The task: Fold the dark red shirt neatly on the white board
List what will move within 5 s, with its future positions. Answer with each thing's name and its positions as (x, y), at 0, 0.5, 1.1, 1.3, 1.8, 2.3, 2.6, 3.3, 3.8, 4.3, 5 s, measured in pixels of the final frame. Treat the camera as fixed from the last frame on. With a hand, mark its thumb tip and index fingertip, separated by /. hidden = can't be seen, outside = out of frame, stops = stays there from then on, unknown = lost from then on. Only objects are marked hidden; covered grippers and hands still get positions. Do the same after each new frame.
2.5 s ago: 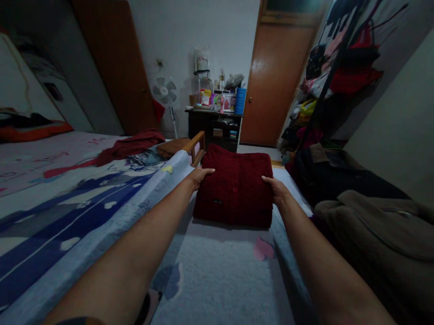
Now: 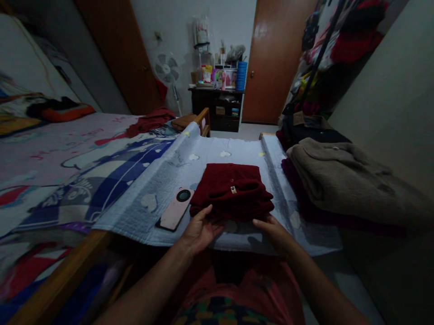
left hand: (213, 206)/(217, 205) (211, 199)/(221, 202) (212, 223)/(206, 232) (211, 220)/(221, 210) (211, 224)/(217, 219) (230, 200)/(230, 195) (227, 192)/(226, 190) (221, 192)/(223, 189) (234, 213)/(237, 203) (226, 206)/(229, 198) (213, 194)/(215, 186)
right hand: (253, 219)/(250, 206) (250, 218)/(252, 217) (268, 218)/(264, 213) (262, 218)/(253, 197) (255, 225)/(244, 214) (240, 202)/(234, 193) (237, 209)/(233, 198) (242, 203)/(235, 195) (242, 208)/(236, 200) (242, 208)/(236, 201) (226, 203)/(223, 191)

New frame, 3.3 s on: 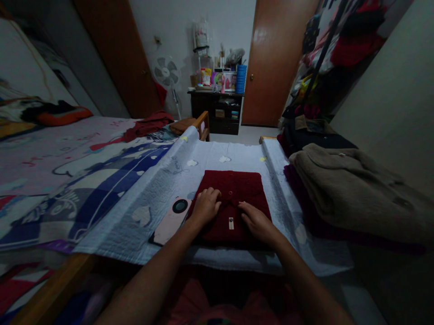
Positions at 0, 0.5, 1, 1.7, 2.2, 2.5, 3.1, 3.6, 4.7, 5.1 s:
left hand: (221, 203)/(222, 200) (235, 228)/(237, 216) (226, 218)/(230, 209) (212, 204)/(215, 196) (234, 222)/(234, 205) (234, 224)/(233, 205) (203, 198)/(202, 186) (206, 201)/(203, 185) (207, 215)/(209, 200) (208, 204)/(212, 181)
right hand: (243, 215)/(235, 206) (243, 220)/(237, 211) (243, 221)/(236, 212) (226, 215)/(222, 202) (236, 220)/(233, 204) (234, 221)/(233, 205) (263, 204)/(266, 196) (259, 203)/(261, 203) (258, 204)/(256, 195) (261, 203)/(263, 191)

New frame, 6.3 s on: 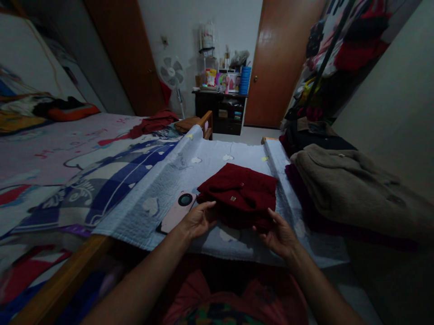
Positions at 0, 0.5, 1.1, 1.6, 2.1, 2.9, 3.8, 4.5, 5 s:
left hand: (216, 204)/(217, 201) (221, 200)/(224, 201) (223, 204)/(227, 205) (227, 213)/(228, 212) (227, 216)/(226, 211) (228, 211)/(223, 207) (213, 195)/(208, 183) (223, 160)/(231, 158) (227, 160)/(229, 155)
right hand: (265, 209)/(259, 210) (265, 206)/(258, 208) (262, 215)/(255, 215) (272, 216)/(274, 212) (238, 220)/(229, 208) (251, 169)/(252, 167) (256, 177)/(254, 176) (263, 207)/(263, 204) (259, 217)/(260, 220)

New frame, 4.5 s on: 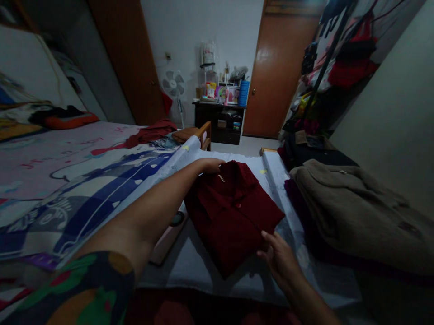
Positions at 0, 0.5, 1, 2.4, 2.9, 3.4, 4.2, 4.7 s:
dark red shirt: (232, 211) (234, 216) (232, 215) (233, 214) (235, 214) (235, 212) (235, 210) (316, 194)
left hand: (218, 175)/(228, 173) (223, 174)/(226, 168) (207, 192)/(203, 189) (211, 212)/(202, 195) (210, 209)/(211, 206) (216, 199)/(219, 199) (206, 191)/(214, 186) (280, 158)/(290, 154)
right hand: (261, 232)/(262, 227) (256, 244)/(258, 247) (237, 209)/(239, 196) (250, 195)/(248, 190) (253, 196)/(254, 199) unknown

